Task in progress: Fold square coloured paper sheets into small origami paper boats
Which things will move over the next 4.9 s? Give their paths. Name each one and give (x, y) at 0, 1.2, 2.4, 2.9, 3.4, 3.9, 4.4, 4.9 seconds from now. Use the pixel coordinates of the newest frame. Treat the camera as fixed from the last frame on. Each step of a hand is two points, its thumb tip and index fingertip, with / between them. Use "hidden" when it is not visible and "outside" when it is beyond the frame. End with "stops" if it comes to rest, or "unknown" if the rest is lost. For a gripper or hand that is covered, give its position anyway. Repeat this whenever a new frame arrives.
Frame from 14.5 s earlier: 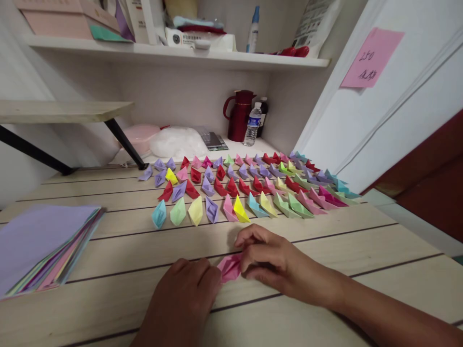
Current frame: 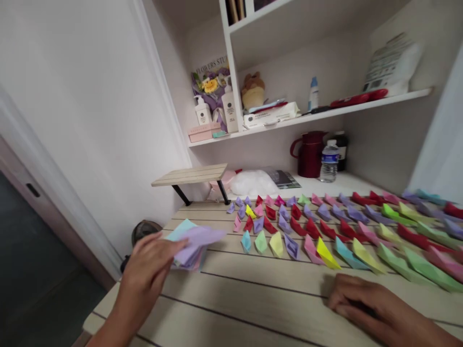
lavender paper sheet: (198, 238) outside outside outside outside outside outside outside
left hand: (171, 250)/(183, 240) outside outside unknown
right hand: (338, 310)/(339, 325) outside outside outside outside outside outside outside

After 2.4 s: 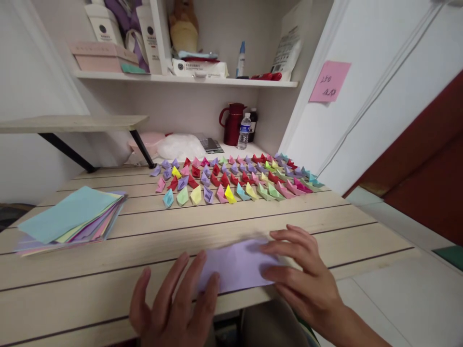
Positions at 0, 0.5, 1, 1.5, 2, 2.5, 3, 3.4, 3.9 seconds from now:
lavender paper sheet: (237, 267) (230, 268) (237, 283) (232, 279) (232, 269) (225, 268) stops
right hand: (274, 270)/(263, 279) (258, 313)/(247, 290) (260, 309)/(246, 289) (251, 274)/(252, 272) (261, 270)/(250, 278) (239, 254)/(248, 255) (242, 255)/(251, 255) (246, 245)/(243, 240) outside/(240, 283)

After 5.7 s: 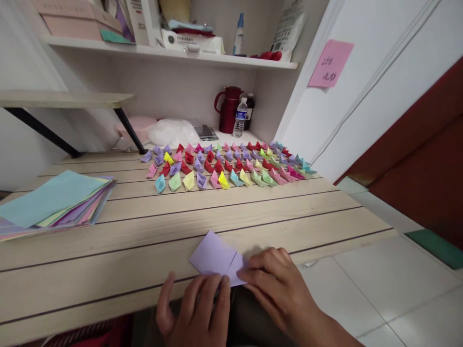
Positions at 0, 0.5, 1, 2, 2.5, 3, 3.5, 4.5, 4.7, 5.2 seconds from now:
lavender paper sheet: (220, 260) (268, 269) (236, 262) (218, 248) (219, 248) (228, 263) (222, 262) (215, 255) (215, 253) (217, 252)
right hand: (251, 278)/(239, 279) (236, 252)/(247, 242) (203, 257)/(204, 249) (249, 277)/(221, 259) (249, 276)/(220, 258) (245, 288)/(228, 265) (232, 264)/(237, 258) (221, 250)/(225, 233) (237, 226)/(234, 210) (237, 315)/(229, 260)

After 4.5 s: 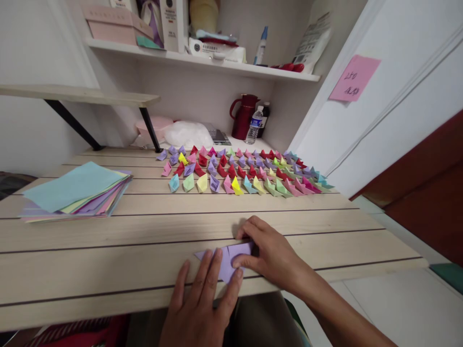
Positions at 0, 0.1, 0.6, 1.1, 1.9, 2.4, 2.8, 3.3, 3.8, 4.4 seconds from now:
lavender paper sheet: (226, 261) (227, 259) (229, 258) (230, 258) (226, 263) (234, 280) (233, 279) (247, 261) (241, 260) (244, 262)
left hand: (230, 302)/(242, 273) (222, 299)/(241, 273) (226, 302)/(238, 272) (216, 293)/(237, 271) (221, 316)/(235, 289) (207, 319)/(226, 299) (224, 304)/(240, 293) (234, 249)/(238, 250) (226, 249)/(241, 247) (226, 249)/(242, 238)
right hand: (233, 256)/(238, 239) (250, 234)/(248, 216) (249, 329)/(242, 268) (264, 275)/(260, 241) (250, 287)/(235, 268) (258, 291)/(245, 287) (255, 299)/(244, 293) (277, 246)/(256, 230) (275, 264)/(247, 227) (271, 282)/(246, 228)

